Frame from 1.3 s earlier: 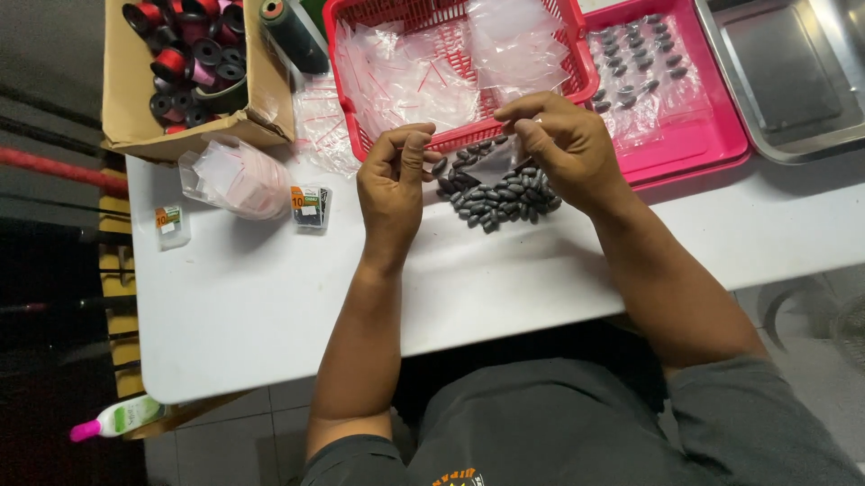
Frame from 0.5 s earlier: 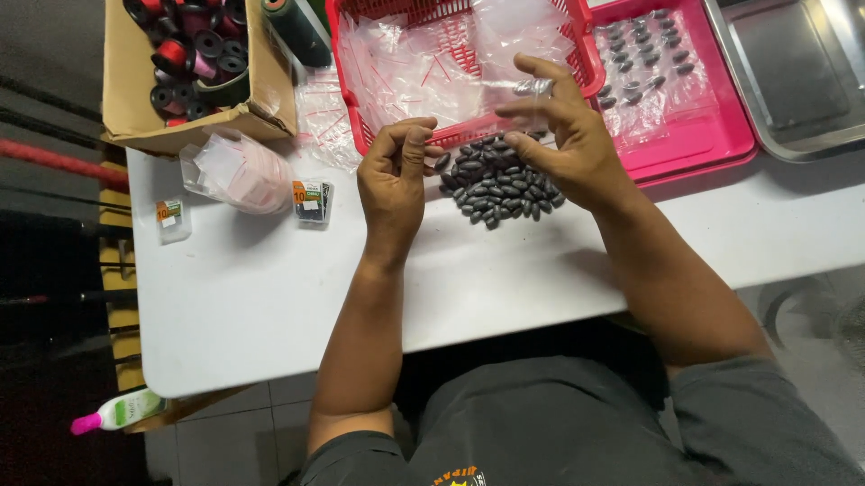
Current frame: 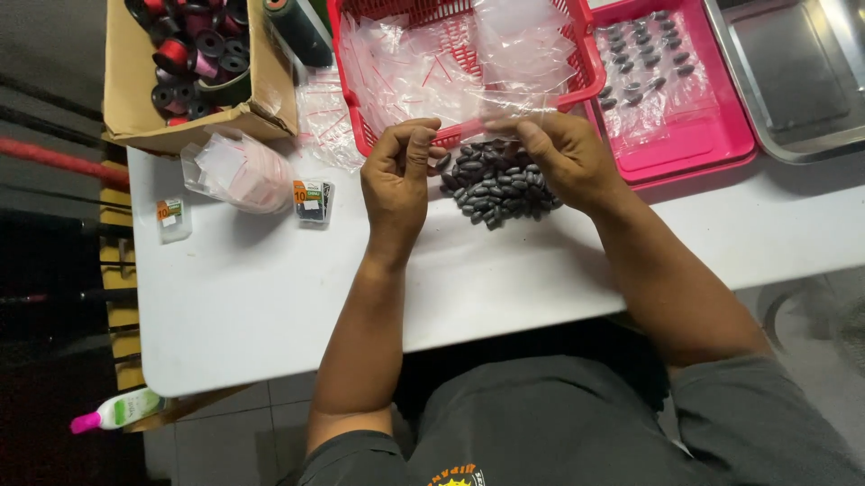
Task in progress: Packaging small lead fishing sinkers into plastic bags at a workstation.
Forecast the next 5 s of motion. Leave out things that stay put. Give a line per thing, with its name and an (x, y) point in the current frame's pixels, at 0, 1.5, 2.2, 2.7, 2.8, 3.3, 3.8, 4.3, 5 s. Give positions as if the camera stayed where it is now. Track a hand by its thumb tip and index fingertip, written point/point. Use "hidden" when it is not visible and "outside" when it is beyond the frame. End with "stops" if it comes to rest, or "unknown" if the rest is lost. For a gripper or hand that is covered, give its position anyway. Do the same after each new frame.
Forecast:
small clear zip bag: (516, 108) (493, 131) (476, 132) (501, 141) (496, 142) (468, 142) (484, 149) (472, 166) (475, 169)
left hand: (421, 130)/(435, 135) (421, 129)/(436, 130) (422, 129)/(433, 130) (462, 142)/(460, 148) (459, 141)/(458, 148) (417, 125)/(424, 137) (508, 176)/(471, 118) (503, 183)/(481, 125) (504, 181)/(483, 137)
right hand: (515, 121)/(485, 125) (508, 145)/(502, 151) (530, 115)/(490, 139) (510, 141)/(480, 158) (492, 164)/(481, 163) (489, 166)/(489, 161) (505, 155)/(506, 160) (491, 166)/(493, 172) (496, 158)/(480, 165)

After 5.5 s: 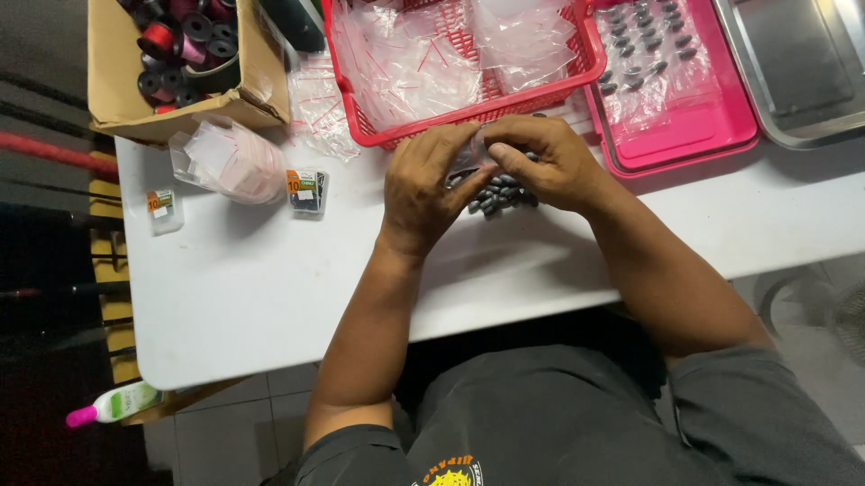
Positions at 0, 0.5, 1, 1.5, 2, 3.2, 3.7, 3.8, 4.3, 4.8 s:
small clear zip bag: (470, 153) (431, 144) (421, 142) (411, 142) (400, 140) (382, 140) (383, 140) (384, 140) (396, 145) (432, 157)
left hand: (497, 166)/(476, 127) (462, 146)/(437, 108) (449, 145)/(429, 108) (433, 143)/(421, 106) (418, 132)/(411, 106) (345, 112)/(395, 102) (347, 111)/(395, 102) (348, 113)/(395, 103) (359, 113)/(409, 104) (404, 121)/(457, 123)
right hand: (496, 144)/(474, 142) (498, 136)/(472, 126) (502, 136)/(475, 132) (510, 124)/(480, 132) (499, 134)/(481, 131) (503, 211)/(492, 215) (509, 203)/(500, 206) (513, 201)/(501, 206) (490, 193)/(488, 197) (502, 154)/(491, 144)

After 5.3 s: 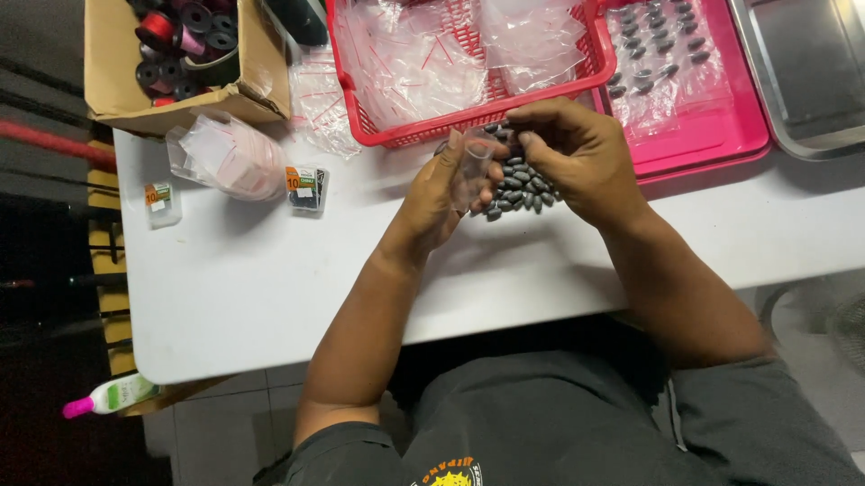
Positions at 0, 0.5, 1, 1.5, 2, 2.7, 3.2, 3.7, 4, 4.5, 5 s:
small clear zip bag: (472, 171) (489, 185) (485, 183) (503, 154) (506, 160) (506, 168) (492, 129) (500, 123) (500, 128) (500, 128) (478, 142)
gray oval lead sinker: hidden hidden hidden (501, 173) hidden hidden (504, 134) (505, 133) hidden hidden hidden
left hand: (451, 131)/(500, 148) (477, 139)/(517, 169) (472, 137)/(525, 162) (518, 184)/(515, 179) (526, 192)/(523, 182) (531, 196)/(532, 182) (499, 157)/(496, 146) (504, 163)/(502, 148) (500, 160)/(506, 146) (494, 153)/(499, 140) (483, 150)/(485, 140)
right hand: (520, 138)/(510, 116) (504, 145)/(506, 150) (495, 173)/(496, 169) (525, 148)/(525, 148) (517, 151)/(514, 149) (512, 160)/(510, 157) (507, 149)/(507, 121) (520, 125)/(511, 129) (526, 122)/(518, 132) (502, 143)/(503, 139) (494, 158)/(490, 156)

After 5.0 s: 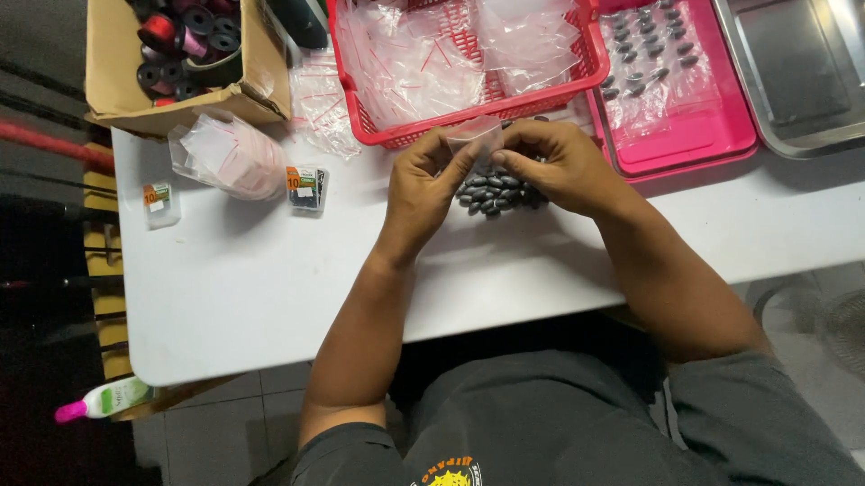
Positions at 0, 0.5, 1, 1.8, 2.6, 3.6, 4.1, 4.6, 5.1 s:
small clear zip bag: (476, 140) (429, 134) (437, 136) (443, 140) (449, 140) (465, 139) (463, 140) (476, 144) (485, 148)
left hand: (481, 148)/(482, 138) (429, 120)/(432, 121) (435, 122)/(440, 121) (431, 121)/(434, 122) (442, 126)/(447, 126) (469, 139)/(469, 136) (463, 142)/(466, 139) (480, 144)/(483, 138) (480, 145)/(490, 139)
right hand: (491, 156)/(487, 154) (492, 157)/(486, 147) (482, 207)/(474, 198) (478, 191)/(481, 191) (494, 165)/(494, 158) (480, 165)/(482, 164) (486, 157)/(482, 157) (485, 154)/(481, 146) (502, 136)/(498, 134)

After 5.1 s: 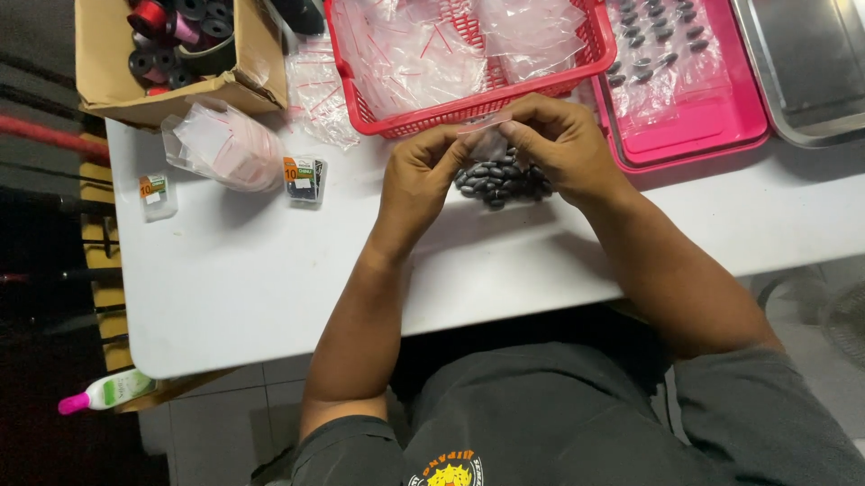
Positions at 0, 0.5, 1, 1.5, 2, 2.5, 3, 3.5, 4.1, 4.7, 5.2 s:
small clear zip bag: (485, 138) (487, 137) (488, 141) (490, 146) (493, 152) (469, 132) (487, 131) (495, 147) stops
left hand: (480, 134)/(491, 129) (482, 141)/(489, 133) (475, 141)/(481, 136) (483, 145)/(488, 139) (494, 145)/(496, 137) (461, 129)/(461, 130) (482, 140)/(469, 110) (489, 143)/(489, 145) (494, 149)/(489, 143) (504, 172)/(489, 174) (493, 142)/(490, 136)
right hand: (502, 125)/(498, 123) (499, 128)/(497, 123) (503, 131)/(505, 125) (501, 136)/(504, 131) (491, 146)/(496, 139) (514, 126)/(509, 122) (505, 127)/(494, 121) (498, 144)/(501, 140) (510, 138)/(510, 134) (514, 135)/(514, 133) (508, 142)/(511, 136)

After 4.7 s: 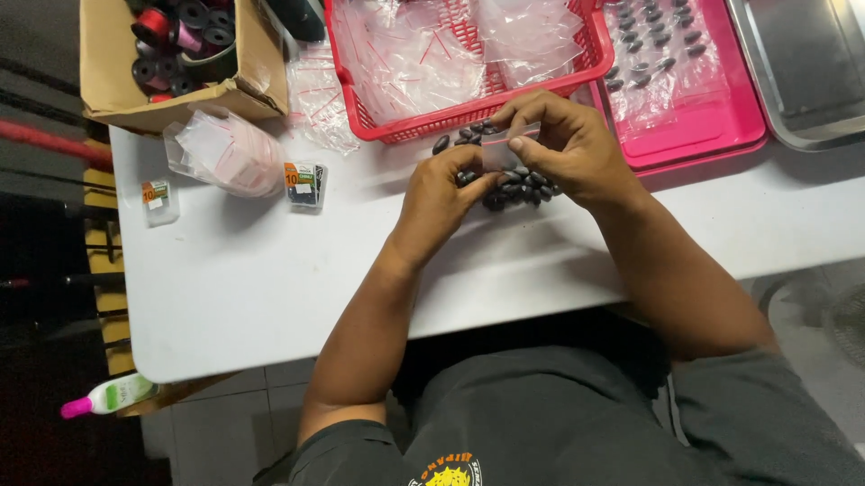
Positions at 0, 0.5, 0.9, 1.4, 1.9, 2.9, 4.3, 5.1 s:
small clear zip bag: (506, 150) (500, 152) (494, 150) (493, 151) (495, 155) (688, 109) (669, 112) (659, 114)
left hand: (503, 177)/(488, 179) (491, 148)/(488, 142) (478, 147)/(480, 145) (477, 147)/(479, 146) (504, 174)/(493, 144) (527, 188)/(522, 164) (527, 190)/(523, 173) (480, 150)/(483, 145)
right hand: (511, 141)/(512, 139) (506, 147)/(509, 141) (511, 140)/(511, 135) (511, 141)/(511, 139) (503, 153)/(504, 148) (707, 109)/(695, 93) (672, 99)/(667, 88) (653, 118)/(680, 108)

